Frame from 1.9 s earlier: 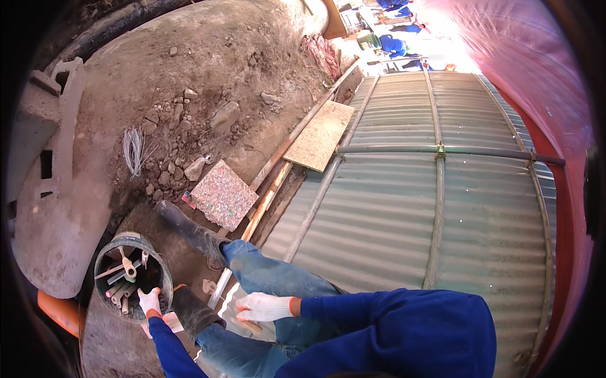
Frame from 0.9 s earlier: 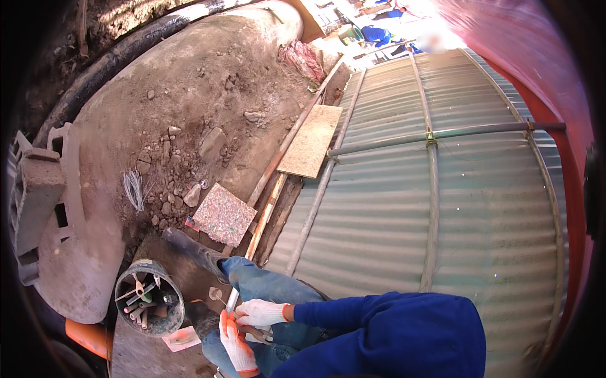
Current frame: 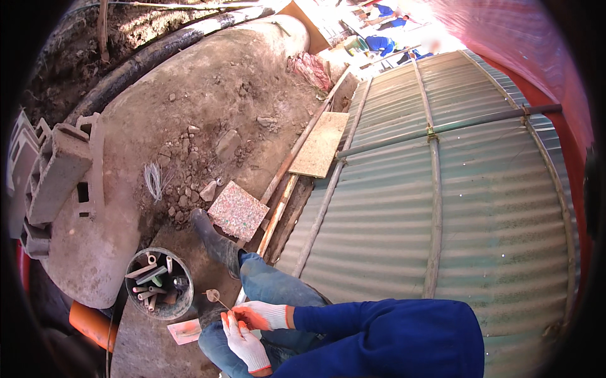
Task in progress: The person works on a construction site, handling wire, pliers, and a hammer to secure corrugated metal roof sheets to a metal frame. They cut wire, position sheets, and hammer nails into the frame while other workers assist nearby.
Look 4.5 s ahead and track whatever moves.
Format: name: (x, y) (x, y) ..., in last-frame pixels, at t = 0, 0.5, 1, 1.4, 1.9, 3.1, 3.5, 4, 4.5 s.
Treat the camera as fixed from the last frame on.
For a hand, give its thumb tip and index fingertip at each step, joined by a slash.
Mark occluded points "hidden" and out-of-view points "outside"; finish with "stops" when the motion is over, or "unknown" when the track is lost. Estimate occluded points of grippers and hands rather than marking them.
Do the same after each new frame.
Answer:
flat board wound with white string: (140, 271) (140, 271) (140, 271) (140, 271) (140, 271) (145, 271) (155, 277) (159, 317) (172, 271)
plumb bob with wooden string winder: (239, 318) (236, 324) (236, 322) (229, 326) (237, 318) (272, 327) (272, 328) (265, 307) (292, 289)
left hand: (240, 325)/(230, 313) (230, 323)/(217, 313) (232, 322)/(218, 309) (230, 326)/(213, 318) (230, 329)/(228, 323) (140, 280)/(133, 273) (145, 286)/(144, 287) (150, 335)/(149, 331) (147, 326)/(147, 324)
right hand: (233, 311)/(229, 315) (222, 315)/(225, 324) (241, 319)/(236, 313) (236, 337)/(218, 319) (241, 332)/(239, 319) (264, 335)/(263, 327) (265, 336)/(265, 328) (257, 311)/(258, 306) (285, 284)/(282, 282)

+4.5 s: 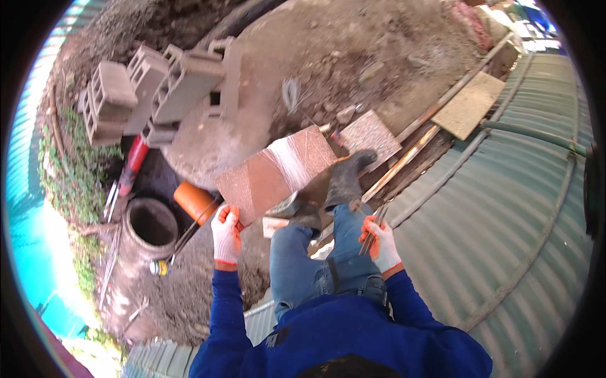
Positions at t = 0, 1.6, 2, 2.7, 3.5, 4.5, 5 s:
plumb bob with wooden string winder: (373, 230) (555, 95) (553, 79) hidden hidden hidden hidden
right hand: (369, 223)/(369, 219) (556, 92)/(551, 91) (555, 79)/(553, 78) unknown

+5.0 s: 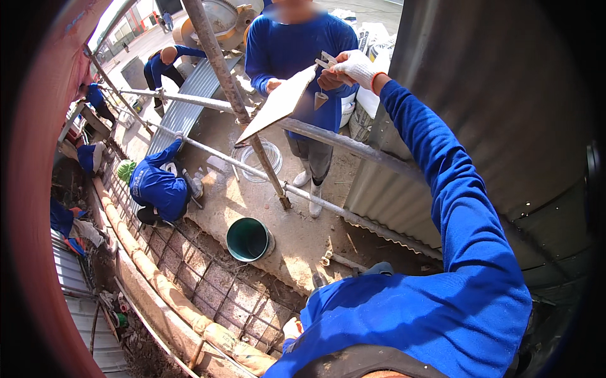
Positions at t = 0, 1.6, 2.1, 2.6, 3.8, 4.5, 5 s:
left hand: (293, 314)/(297, 318) (415, 262)/(414, 263) (451, 281)/(450, 281) (503, 304)/(502, 305) (545, 315)/(543, 315) (518, 342)/(517, 338) (504, 344)/(505, 342)
right hand: (330, 69)/(333, 68) (395, 367)/(391, 368) (447, 362)/(440, 362) outside (505, 363)/(499, 367) (509, 360)/(508, 361) (499, 359)/(499, 359)

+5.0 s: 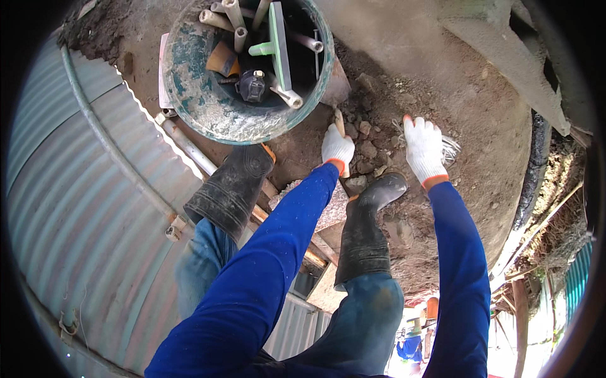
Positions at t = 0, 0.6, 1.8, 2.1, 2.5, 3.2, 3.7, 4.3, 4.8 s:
pointed trowel with wooden handle: (337, 106) (197, 298) (141, 120) (143, 73) hidden hidden hidden hidden hidden
bundle of tie wire: (440, 148) (429, 215) (374, 139) (323, 44) (322, 56) (314, 32) (314, 32) hidden hidden
orange plastering float: (165, 74) (165, 74) (165, 74) (165, 74) (165, 74) (172, 62) (156, 89) (238, 65) (233, 64)
left hand: (349, 137)/(335, 129) (217, 301)/(238, 253) (178, 155)/(184, 119) (182, 53)/(194, 49) (136, 83)/(154, 66) (182, 84)/(166, 77) (157, 102)/(158, 102) (238, 88)/(224, 79) (199, 203)/(197, 187)
right hand: (413, 137)/(410, 118) (422, 226)/(440, 203) (287, 119)/(402, 37) outside (277, 2)/outside (391, 252)/(411, 236) (324, 289)/(335, 276) (341, 288)/(349, 275) (372, 309)/(378, 296)

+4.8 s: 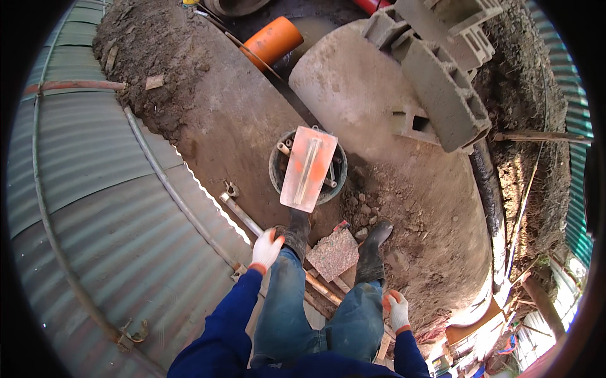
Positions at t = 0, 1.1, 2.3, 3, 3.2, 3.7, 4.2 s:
left hand: (282, 240)/(276, 234) (284, 246)/(279, 238) (465, 329)/(462, 328) (459, 345)/(456, 344) (459, 338)/(458, 334) (462, 357)/(462, 355) (465, 372)/(466, 368)
right hand: (389, 296)/(391, 290) (307, 324)/(302, 321) (373, 370)/(372, 367) outside outside outside outside

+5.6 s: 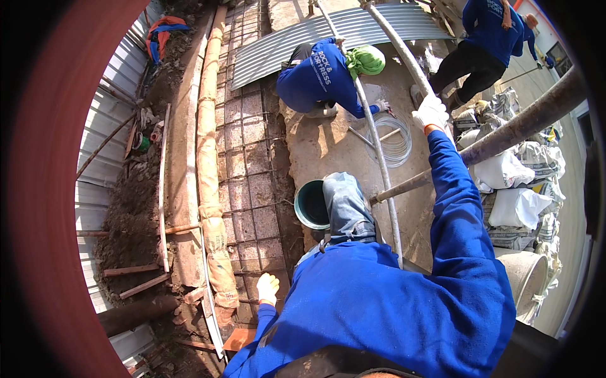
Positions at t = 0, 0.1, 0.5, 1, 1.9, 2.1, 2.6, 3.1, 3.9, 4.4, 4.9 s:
left hand: (264, 274)/(269, 273) (273, 296)/(277, 295) (257, 252)/(260, 253) (243, 175)/(241, 177) (326, 13)/(327, 11) outside (375, 4)/(375, 4) (374, 4)/(375, 5) (368, 4)/(369, 6) stops
right hand: (416, 112)/(431, 99) (419, 98)/(434, 92) (383, 21)/(399, 17) (372, 27)/(380, 15) (373, 26)/(380, 19) (373, 25)/(381, 19) (372, 24)/(380, 19) (371, 24)/(380, 18) (367, 19)/(374, 20) (367, 21)/(378, 16) (367, 21)/(377, 16)

